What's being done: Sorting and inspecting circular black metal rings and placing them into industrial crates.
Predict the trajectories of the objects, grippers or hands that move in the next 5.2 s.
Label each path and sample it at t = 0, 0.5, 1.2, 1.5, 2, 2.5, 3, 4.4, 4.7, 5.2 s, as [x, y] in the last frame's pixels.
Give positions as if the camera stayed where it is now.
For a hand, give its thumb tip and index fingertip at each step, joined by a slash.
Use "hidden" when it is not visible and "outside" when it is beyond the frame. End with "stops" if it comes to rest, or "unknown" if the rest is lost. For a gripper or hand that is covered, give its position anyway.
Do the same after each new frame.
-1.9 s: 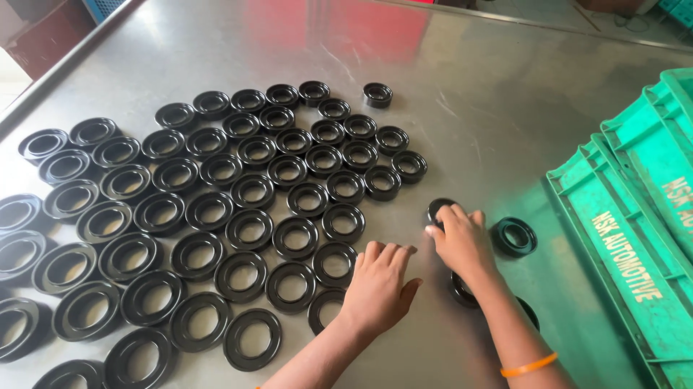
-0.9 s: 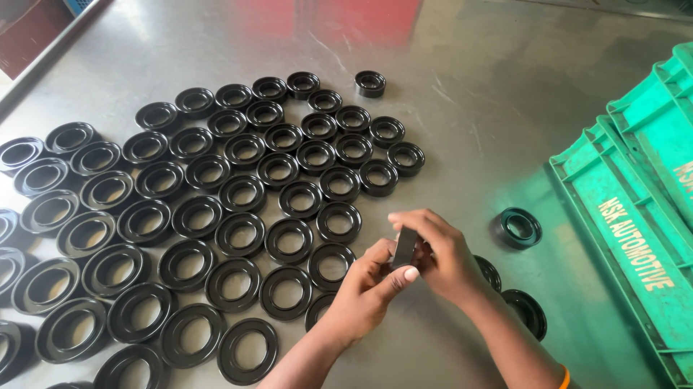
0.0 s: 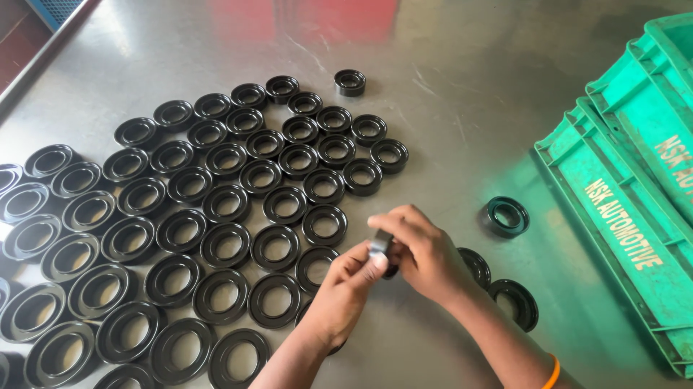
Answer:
black metal ring: [382, 251] [347, 254] [396, 295] [390, 295] [459, 226] [467, 200] stops
black metal ring: [319, 324] [319, 324] [319, 324] [319, 324] [328, 319] [386, 280] [393, 264] [383, 307] [398, 286] [460, 227]
black metal ring: [318, 269] [318, 269] [318, 269] [318, 269] [318, 269] [318, 269] [318, 269] [318, 269] [318, 269] [343, 262]
left hand: [383, 255]/[399, 254] [303, 238]/[356, 229] [419, 326]/[391, 247] [404, 326]/[378, 267] [354, 333]/[337, 319] [387, 289]/[383, 286] [395, 291]/[391, 283] [405, 311]/[366, 245] [406, 317]/[385, 252] [361, 281]/[350, 270]
right hand: [390, 242]/[372, 224] [363, 287]/[359, 264] [398, 245]/[380, 248] [406, 289]/[401, 250] [473, 227]/[478, 203] [396, 263]/[375, 244] [391, 256]/[381, 241] [389, 268]/[389, 266] [399, 281]/[393, 238] [462, 223]/[470, 202]

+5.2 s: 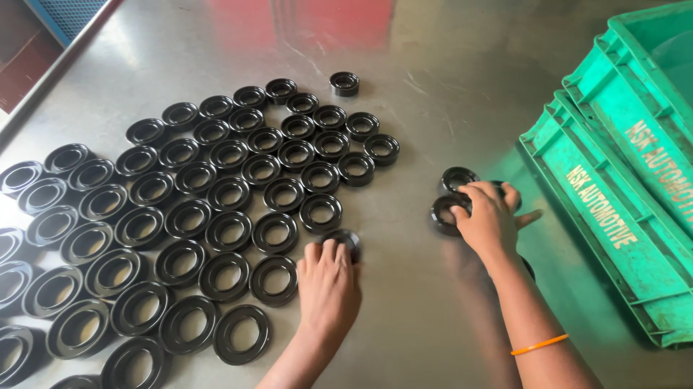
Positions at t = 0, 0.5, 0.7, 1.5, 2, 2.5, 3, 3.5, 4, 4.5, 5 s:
black metal ring: [341, 247] [385, 254] [385, 251] [378, 250] [359, 244] [354, 267] [380, 271] [449, 261] stops
black metal ring: [321, 213] [321, 213] [321, 213] [321, 213] [321, 213] [321, 213] [321, 213] [345, 235] [380, 257] stops
left hand: [358, 266]/[348, 256] [392, 279]/[382, 275] [391, 278]/[388, 269] [383, 275]/[382, 269] [325, 240]/[353, 242] [326, 237]/[365, 242] [401, 310]/[379, 230] [349, 259]/[345, 243] [382, 282]/[385, 276] [382, 281]/[385, 280] [387, 286]/[383, 283]
right hand: [455, 210]/[462, 190] [394, 246]/[374, 223] [394, 251]/[378, 230] [383, 254]/[369, 225] [371, 253]/[364, 239] [359, 310]/[342, 261] [379, 281]/[372, 239] [426, 236]/[413, 208] [384, 250]/[376, 235] [394, 259]/[371, 231] [384, 269]/[372, 236]

